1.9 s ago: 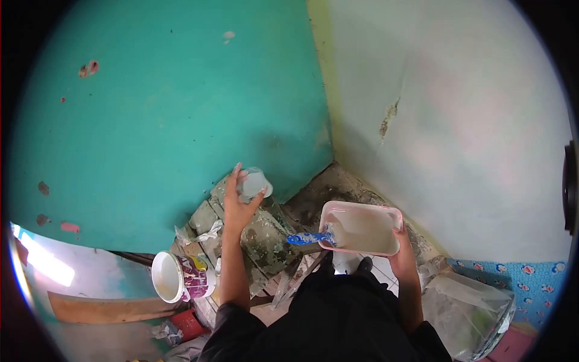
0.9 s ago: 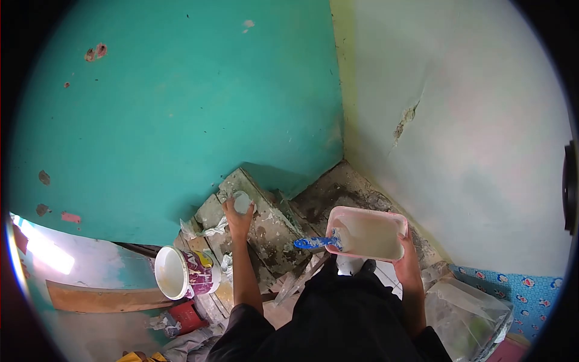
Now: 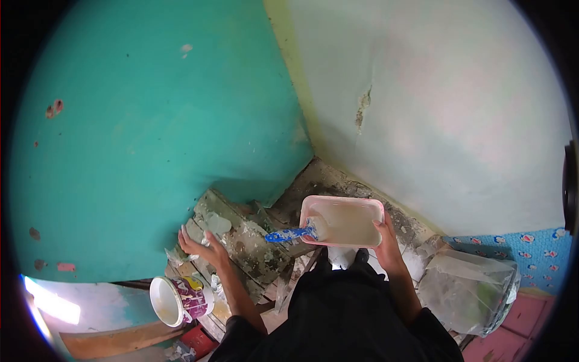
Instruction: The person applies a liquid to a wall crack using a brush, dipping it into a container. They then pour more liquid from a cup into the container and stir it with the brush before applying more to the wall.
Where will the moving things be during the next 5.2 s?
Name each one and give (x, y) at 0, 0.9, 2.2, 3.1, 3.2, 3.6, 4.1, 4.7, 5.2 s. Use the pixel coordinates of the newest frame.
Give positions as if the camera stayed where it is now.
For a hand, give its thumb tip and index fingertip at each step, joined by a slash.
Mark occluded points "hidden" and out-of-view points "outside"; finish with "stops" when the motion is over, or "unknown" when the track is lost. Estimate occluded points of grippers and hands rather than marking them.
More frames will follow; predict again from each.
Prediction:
pink rectangular plastic container: (342, 222) (403, 212) (405, 150) (391, 134) (391, 133) (385, 133) (383, 128) (383, 129) (377, 129)
blue-handled paintbrush: (294, 233) (394, 198) (393, 122) (375, 113) (370, 107) (382, 119) (392, 125) (363, 110) (387, 121)
left hand: (209, 228)/(185, 226) (397, 201)/(393, 193) (395, 122)/(393, 118) (379, 114)/(376, 111) (373, 109)/(371, 106) (385, 121)/(383, 117) (398, 129)/(394, 125) (366, 110)/(365, 107) (396, 124)/(391, 123)
right hand: (376, 220)/(372, 205) (427, 225)/(427, 207) (427, 162)/(425, 156) (413, 144)/(412, 139) (413, 144)/(412, 137) (408, 142)/(409, 139) (410, 137)/(409, 135) (405, 138)/(405, 133) (405, 138)/(403, 136)

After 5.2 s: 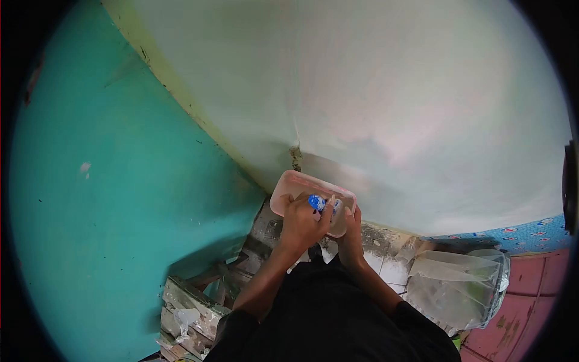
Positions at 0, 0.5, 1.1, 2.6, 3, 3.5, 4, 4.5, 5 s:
pink rectangular plastic container: (313, 203) (322, 205) (318, 205) (317, 207) (317, 206) (315, 208) (319, 207) (323, 206) (338, 198)
blue-handled paintbrush: (321, 205) (299, 187) (297, 192) (274, 196) (286, 205) (305, 211) (294, 205) (327, 203) (315, 188)
left hand: (333, 206)/(326, 206) (306, 186)/(300, 188) (302, 190)/(300, 188) (280, 198)/(276, 197) (288, 203)/(285, 202) (313, 210)/(309, 210) (299, 206)/(294, 202) (330, 202)/(327, 200) (319, 185)/(314, 185)
right hand: (348, 211)/(348, 199) (352, 214)/(350, 201) (347, 214)/(347, 200) (349, 215)/(347, 203) (348, 215)/(348, 202) (348, 216)/(346, 202) (352, 217)/(349, 204) (356, 212)/(354, 199) (370, 203)/(369, 188)

